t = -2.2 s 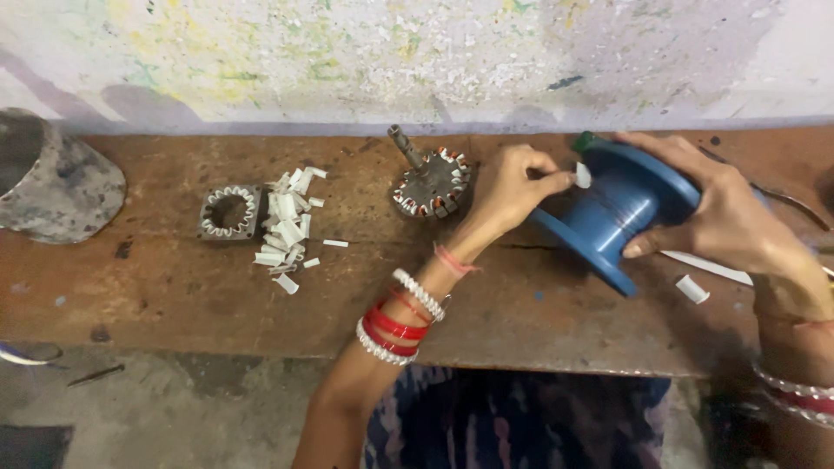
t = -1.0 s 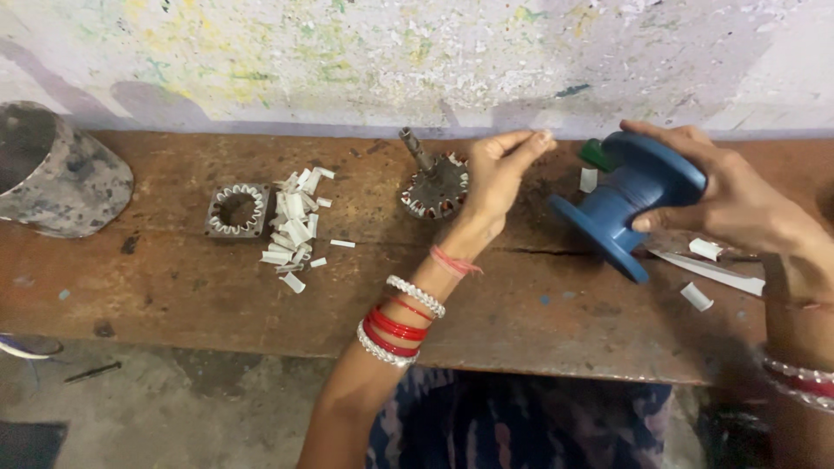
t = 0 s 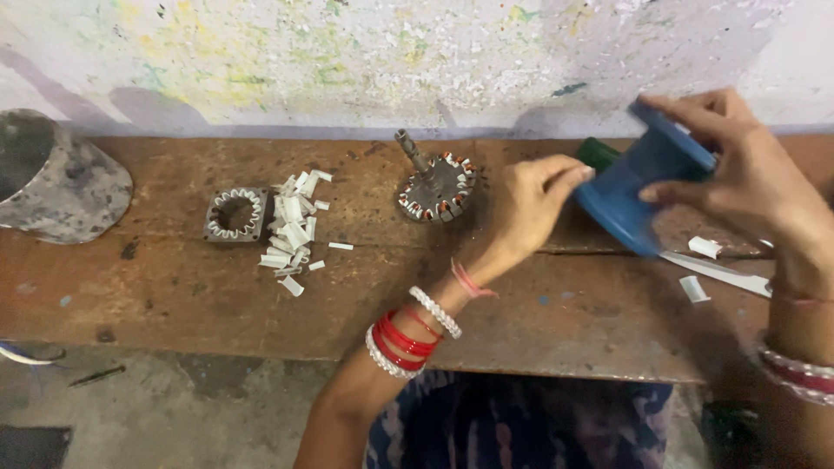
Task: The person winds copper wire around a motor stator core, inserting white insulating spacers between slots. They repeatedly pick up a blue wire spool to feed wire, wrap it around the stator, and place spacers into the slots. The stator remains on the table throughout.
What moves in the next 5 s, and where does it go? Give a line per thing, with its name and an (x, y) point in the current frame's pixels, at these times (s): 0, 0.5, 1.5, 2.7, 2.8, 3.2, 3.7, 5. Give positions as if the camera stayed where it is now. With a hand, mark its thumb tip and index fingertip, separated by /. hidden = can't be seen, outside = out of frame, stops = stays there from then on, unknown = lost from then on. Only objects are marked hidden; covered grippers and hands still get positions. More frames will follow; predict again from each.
blue wire spool: (646, 176) (671, 158) (677, 233) (650, 171) stops
left hand: (580, 175)/(581, 172) (589, 198)/(600, 210) (591, 197)/(590, 200) (427, 125)/(363, 86) (432, 141)/(391, 112) (449, 170)/(450, 153) (440, 172)/(448, 160) (444, 185)/(460, 162)
right hand: (651, 207)/(647, 109) (738, 121)/(701, 65) (677, 220)/(643, 158) (483, 201)/(482, 167) (479, 194)/(482, 177) (486, 187)/(487, 183) (488, 203)/(486, 201) (480, 200)/(479, 182)

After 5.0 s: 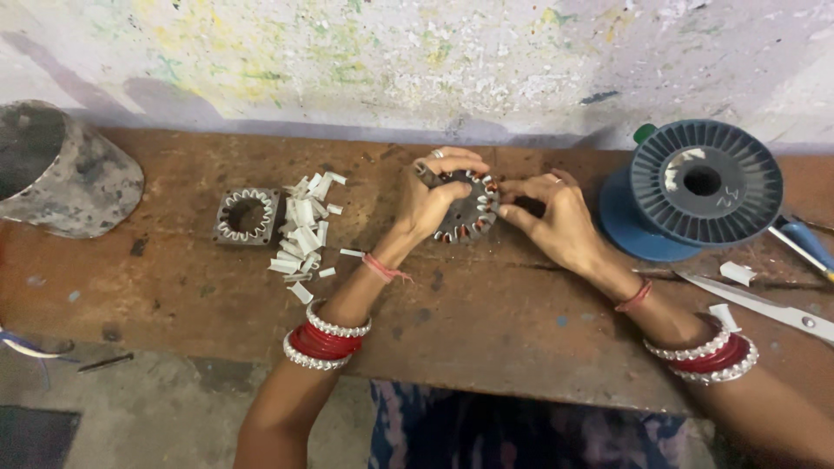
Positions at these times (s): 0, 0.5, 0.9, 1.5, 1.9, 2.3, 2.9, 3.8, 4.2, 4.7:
left hand: (466, 193)/(484, 170) (462, 190)/(478, 173) (458, 181)/(472, 169) (460, 171)/(472, 166) (459, 172)/(470, 167) (461, 174)/(471, 168) (463, 178)/(474, 173) (455, 182)/(464, 179) stops
right hand: (504, 211)/(502, 191) (507, 207)/(510, 199) (506, 215)/(506, 208) (515, 218)/(509, 213) (528, 215)/(513, 210) (549, 181)/(534, 166) (507, 204)/(508, 199) (537, 194)/(531, 166) (505, 206)/(507, 200) (532, 200)/(526, 198)

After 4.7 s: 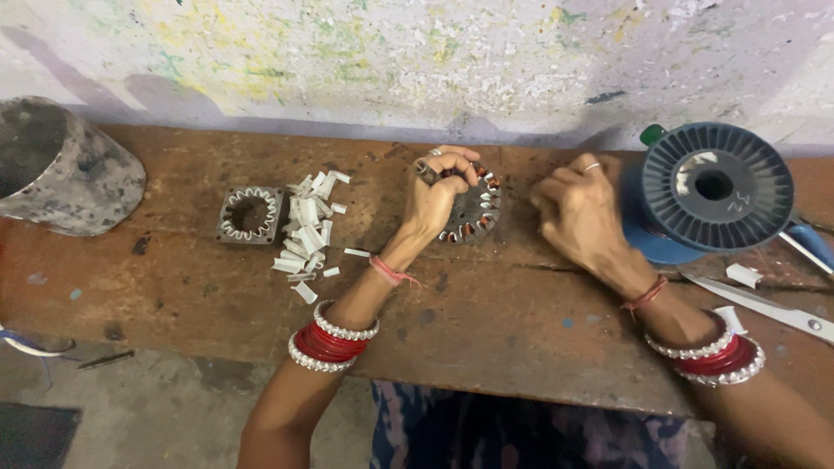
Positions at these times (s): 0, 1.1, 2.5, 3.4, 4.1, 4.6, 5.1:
right hand: (541, 201)/(535, 199) (536, 212)/(528, 208) (530, 205)/(522, 178) (516, 217)/(517, 210) (530, 205)/(526, 181) (514, 204)/(518, 198) (544, 195)/(541, 195)

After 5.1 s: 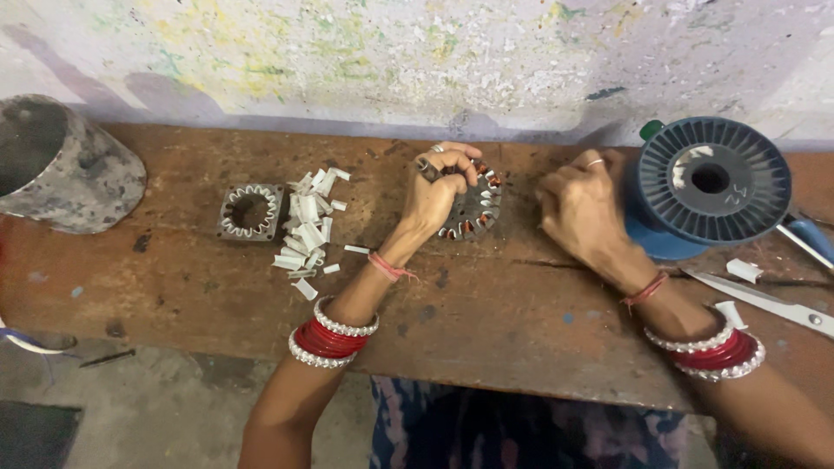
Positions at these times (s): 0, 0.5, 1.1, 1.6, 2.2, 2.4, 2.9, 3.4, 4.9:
left hand: (460, 187)/(470, 183) (459, 186)/(471, 185) (460, 188)/(471, 186) (458, 184)/(468, 182) (458, 187)/(468, 183) (458, 186)/(469, 183) (457, 188)/(467, 185) (460, 175)/(472, 161) (651, 240)/(632, 160)
right hand: (543, 193)/(540, 193) (512, 204)/(513, 196) (519, 196)/(524, 194) (531, 206)/(530, 204) (504, 220)/(507, 204) (507, 210)/(510, 201) (540, 201)/(534, 198) (544, 184)/(546, 177) (667, 186)/(703, 143)

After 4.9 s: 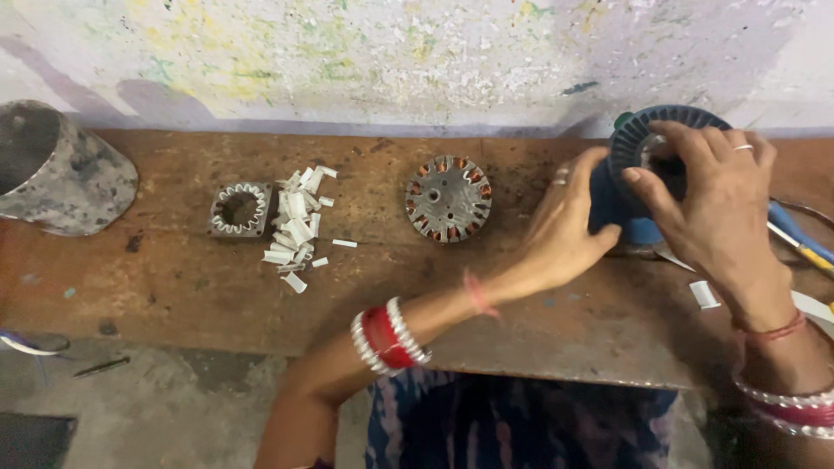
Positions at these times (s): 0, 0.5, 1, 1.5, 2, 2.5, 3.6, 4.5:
blue wire spool: (658, 176) (670, 174) (686, 132) (665, 151) (691, 189) (661, 179) (679, 172) (672, 175)
left hand: (616, 227)/(596, 151) (613, 223)/(618, 249) (609, 212)/(612, 242) (618, 208)/(620, 205) (604, 237)/(604, 238) (570, 194)/(581, 192) (637, 298)/(626, 296) (436, 88)/(444, 96)
right hand: (628, 175)/(658, 134) (619, 204)/(658, 135) (813, 96)/(737, 82) (701, 136)/(723, 96) (787, 129)/(716, 130) (650, 170)/(678, 133) (632, 177)/(667, 142) (476, 203)/(486, 184)

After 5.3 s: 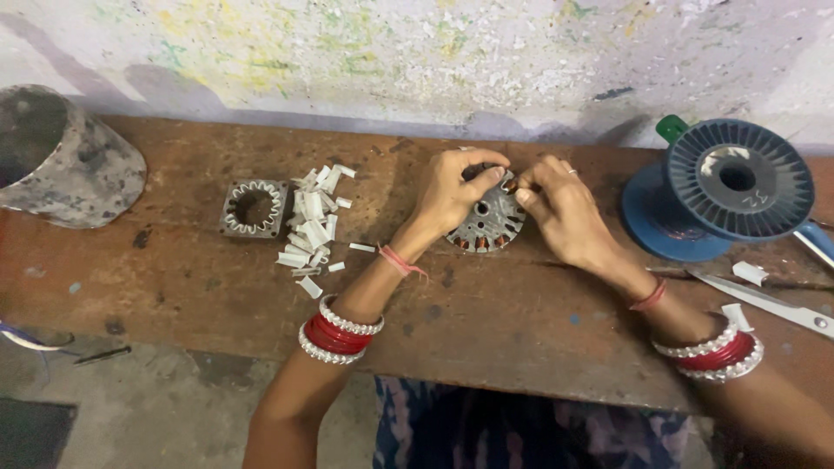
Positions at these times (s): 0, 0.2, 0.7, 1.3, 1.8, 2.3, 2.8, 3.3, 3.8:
left hand: (499, 173)/(502, 164) (499, 172)/(502, 162) (493, 175)/(503, 164) (473, 170)/(486, 155) (479, 169)/(487, 157) (448, 186)/(482, 150) (484, 217)/(501, 161) (472, 224)/(495, 159) (474, 221)/(493, 157)
right hand: (518, 193)/(526, 189) (530, 181)/(528, 185) (516, 220)/(511, 175) (519, 210)/(517, 173) (520, 222)/(512, 170) (527, 210)/(514, 175) (521, 199)/(529, 159) (492, 215)/(489, 193) (506, 195)/(506, 188)

